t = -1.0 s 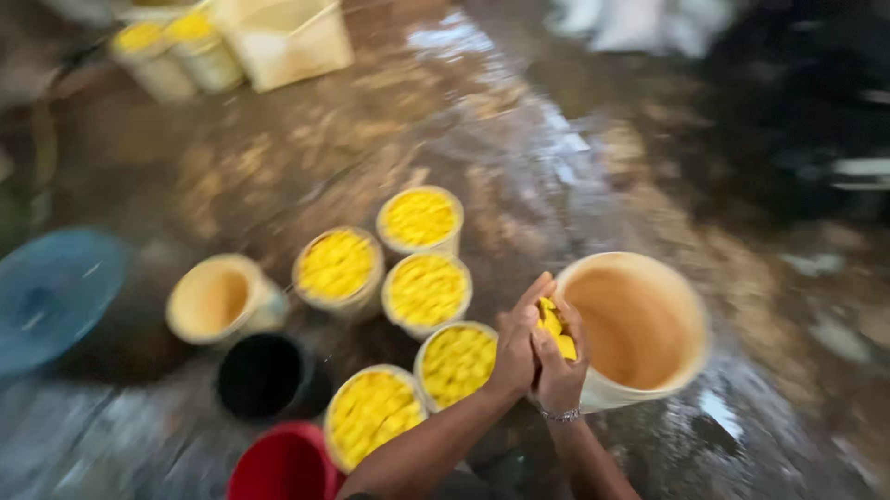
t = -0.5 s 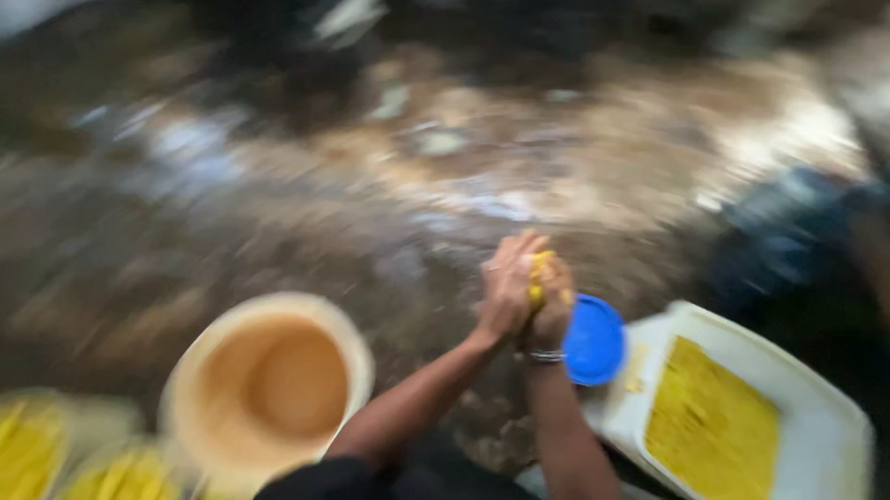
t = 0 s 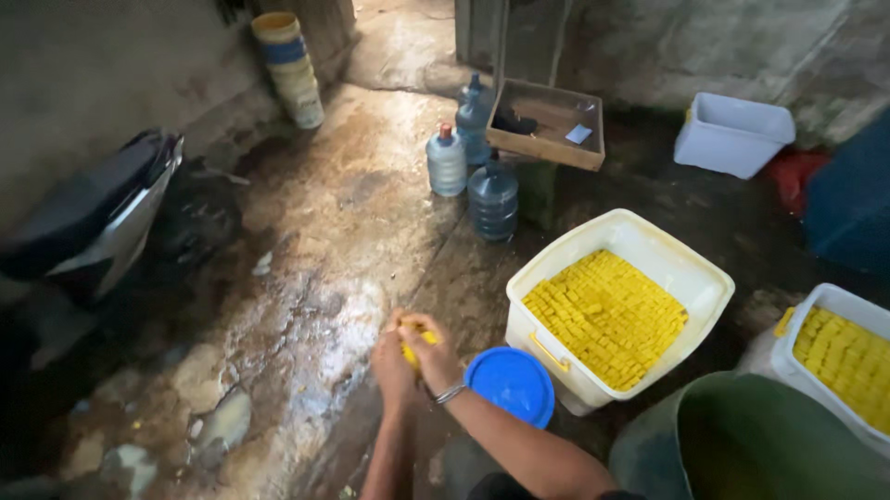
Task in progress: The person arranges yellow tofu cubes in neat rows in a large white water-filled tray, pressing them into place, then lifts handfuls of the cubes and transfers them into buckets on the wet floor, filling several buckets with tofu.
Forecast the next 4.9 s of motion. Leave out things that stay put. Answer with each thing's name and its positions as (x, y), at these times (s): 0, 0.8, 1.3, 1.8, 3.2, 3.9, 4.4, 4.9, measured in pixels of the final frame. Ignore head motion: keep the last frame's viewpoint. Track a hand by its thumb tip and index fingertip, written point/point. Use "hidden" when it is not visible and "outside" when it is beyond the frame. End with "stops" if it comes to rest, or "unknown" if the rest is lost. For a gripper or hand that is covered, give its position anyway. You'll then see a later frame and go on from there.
handful of yellow tofu cubes: (416, 346) outside hidden hidden hidden hidden hidden hidden
left hand: (390, 331)/(402, 312) outside unknown
right hand: (404, 330)/(404, 319) outside unknown

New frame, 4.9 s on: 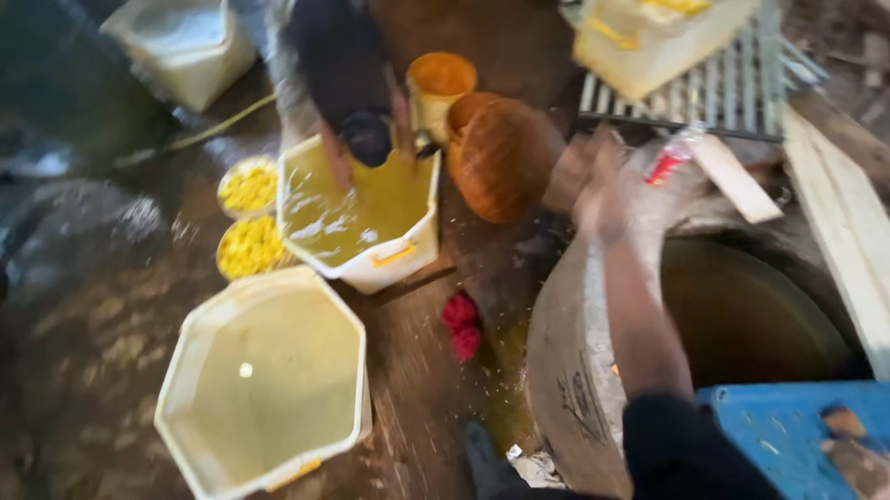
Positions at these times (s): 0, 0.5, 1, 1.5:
right hand: (601, 161)/(595, 144) (490, 457)/(487, 445) outside/(449, 488) outside

